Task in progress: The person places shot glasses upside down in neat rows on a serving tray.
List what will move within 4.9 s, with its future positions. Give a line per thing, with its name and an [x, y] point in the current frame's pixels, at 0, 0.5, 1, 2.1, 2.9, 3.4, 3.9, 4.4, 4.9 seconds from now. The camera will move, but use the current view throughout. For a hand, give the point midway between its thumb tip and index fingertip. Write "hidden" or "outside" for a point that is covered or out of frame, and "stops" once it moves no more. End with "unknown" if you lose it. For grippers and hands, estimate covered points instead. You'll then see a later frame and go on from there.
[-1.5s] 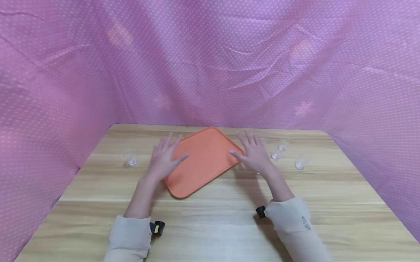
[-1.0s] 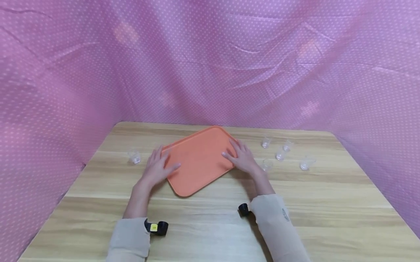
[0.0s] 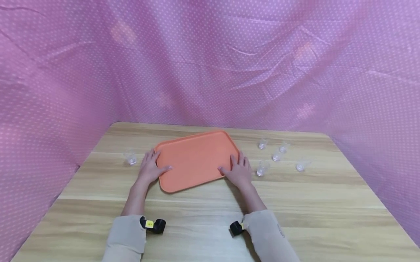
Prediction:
right hand: [222, 161] [224, 159] [224, 156] [228, 159] [230, 159] [233, 156] [239, 156] [239, 159] [238, 160]

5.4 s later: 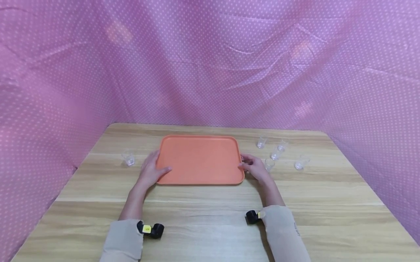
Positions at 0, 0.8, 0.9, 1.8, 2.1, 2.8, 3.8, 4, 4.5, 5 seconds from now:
clear shot glass: [129, 159] [129, 159] [129, 159] [129, 159] [131, 157] [140, 150] [162, 141] [164, 140] [164, 141] [166, 146]
left hand: [162, 156] [119, 150] [120, 152] [129, 161] [131, 160] [140, 150] [157, 143] [159, 143] [159, 140] [163, 140]

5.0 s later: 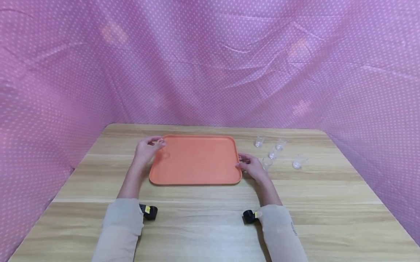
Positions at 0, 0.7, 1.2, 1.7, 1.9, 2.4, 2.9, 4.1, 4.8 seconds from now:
left hand: [161, 141] [162, 144] [161, 145] [154, 152] [152, 157] stops
right hand: [234, 159] [234, 159] [234, 159] [234, 159] [234, 159] [235, 158] [261, 149] [261, 168] [255, 164]

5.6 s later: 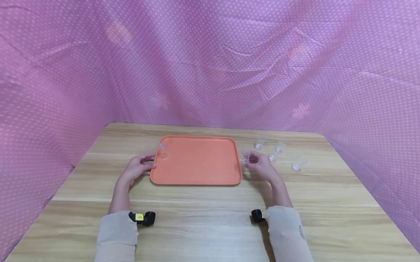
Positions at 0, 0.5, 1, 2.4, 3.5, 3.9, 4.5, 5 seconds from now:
clear shot glass: [245, 158] [229, 153] [212, 150] [190, 149] [176, 150] stops
right hand: [241, 160] [225, 155] [208, 153] [189, 149] [172, 144] [170, 144] [168, 145] [188, 139]

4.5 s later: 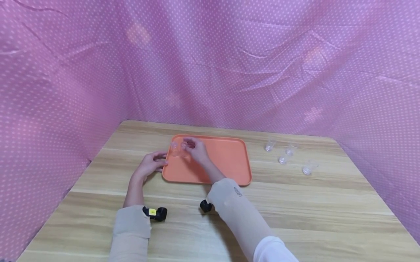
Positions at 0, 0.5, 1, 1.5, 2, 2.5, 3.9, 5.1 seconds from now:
right hand: [181, 143] [201, 138] [240, 135] [279, 141] [288, 149] [284, 154] [279, 158] [275, 157]

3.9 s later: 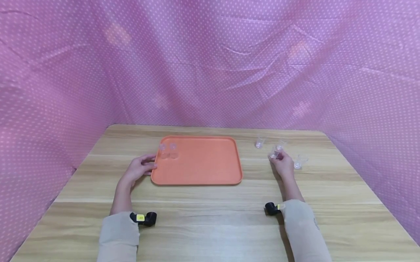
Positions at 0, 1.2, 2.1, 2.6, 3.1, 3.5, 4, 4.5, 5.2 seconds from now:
clear shot glass: [274, 154] [269, 154] [242, 139] [221, 139] [204, 143] [193, 145] [189, 144] [188, 143] [185, 149]
right hand: [270, 155] [265, 154] [237, 141] [217, 140] [199, 145] [190, 146] [190, 146] [189, 140] [180, 145]

